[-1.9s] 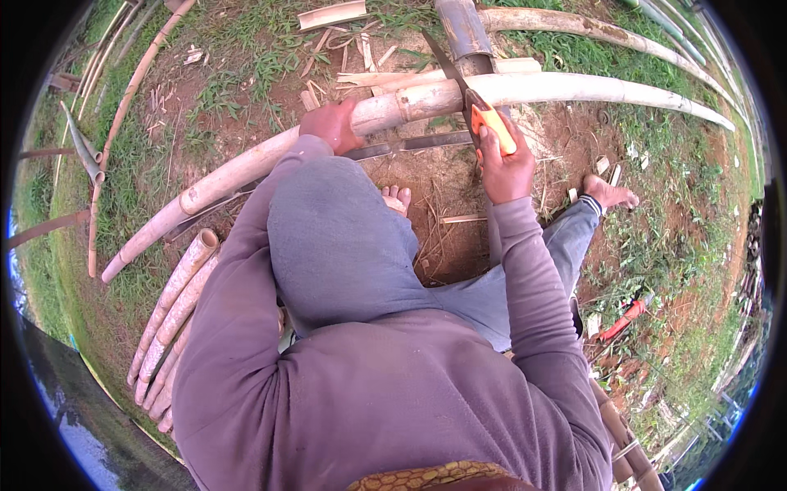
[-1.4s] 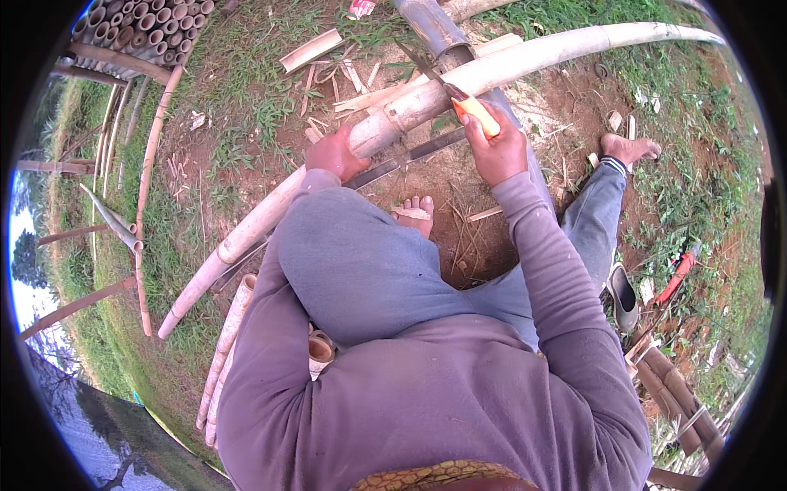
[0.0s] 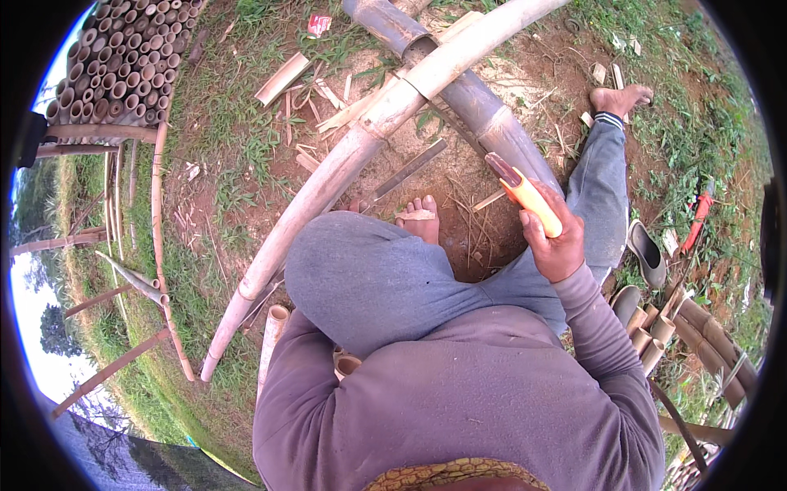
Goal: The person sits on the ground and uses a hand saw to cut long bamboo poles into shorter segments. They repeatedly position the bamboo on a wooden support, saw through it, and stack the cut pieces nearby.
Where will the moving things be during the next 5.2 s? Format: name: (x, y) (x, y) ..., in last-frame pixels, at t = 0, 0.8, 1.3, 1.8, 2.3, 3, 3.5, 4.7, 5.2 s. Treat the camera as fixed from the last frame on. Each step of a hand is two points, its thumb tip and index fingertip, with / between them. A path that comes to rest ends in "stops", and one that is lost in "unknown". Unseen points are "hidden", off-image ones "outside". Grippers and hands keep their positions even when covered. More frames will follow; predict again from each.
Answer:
hand saw with orange handle: (499, 168) (441, 90) (441, 86) (472, 122) (446, 105) (482, 172) (470, 160) hidden hidden
long pale bamboo pole: (359, 145) (371, 140) (371, 139) (374, 155) (369, 146) (362, 157) (352, 165) (245, 341) (270, 402)
left hand: (427, 204)/(416, 194) (363, 171)/(343, 146) (367, 172)/(347, 148) (370, 187)/(355, 157) (364, 180)/(354, 150) (360, 186)/(353, 163) (359, 197)/(349, 167) (222, 347)/(233, 337) (254, 368)/(251, 373)
right hand: (525, 214)/(533, 182) (469, 125)/(477, 109) (473, 119)/(479, 120) (506, 173)/(512, 175) (471, 150)/(483, 150) (495, 213)/(507, 206) (485, 209)/(498, 183) (329, 70)/(341, 78) (283, 285)/(259, 250)

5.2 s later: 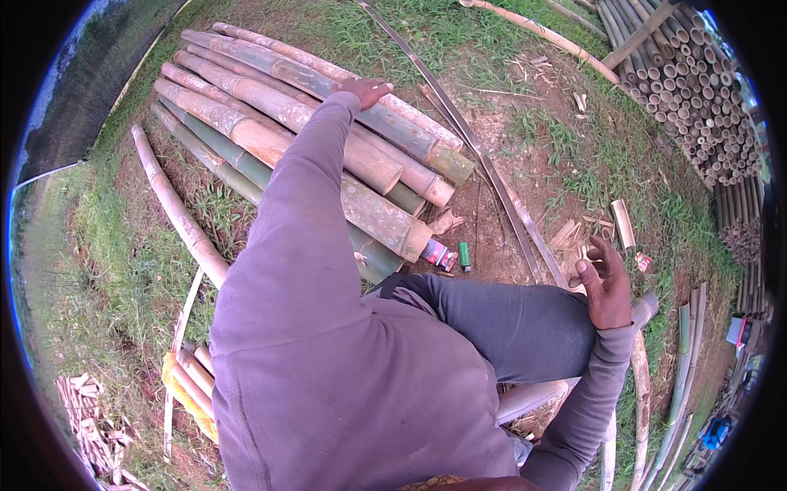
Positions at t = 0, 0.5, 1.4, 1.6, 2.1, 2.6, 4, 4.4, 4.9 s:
long pale bamboo pole: (344, 98) (365, 101) (412, 108) stops
pinkish bamboo segment: (338, 71) (359, 90) (361, 91) (362, 92) (363, 98) (365, 98) (400, 117) (335, 100) (351, 99)
left hand: (389, 91)/(371, 78) (452, 164)/(447, 128) (436, 186)/(438, 144) (435, 189)/(439, 145) (425, 201)/(441, 156) (427, 203)/(446, 167) (401, 150)/(437, 128) (325, 112)/(342, 91) (419, 121)/(419, 110)
right hand: (579, 264)/(593, 239) (547, 399)/(545, 396) (494, 396)/(495, 399) (494, 395)/(496, 398) (495, 394)/(496, 397) (500, 395)/(499, 398) (539, 281)/(581, 246) (493, 307)/(519, 274) (568, 376)/(581, 369)

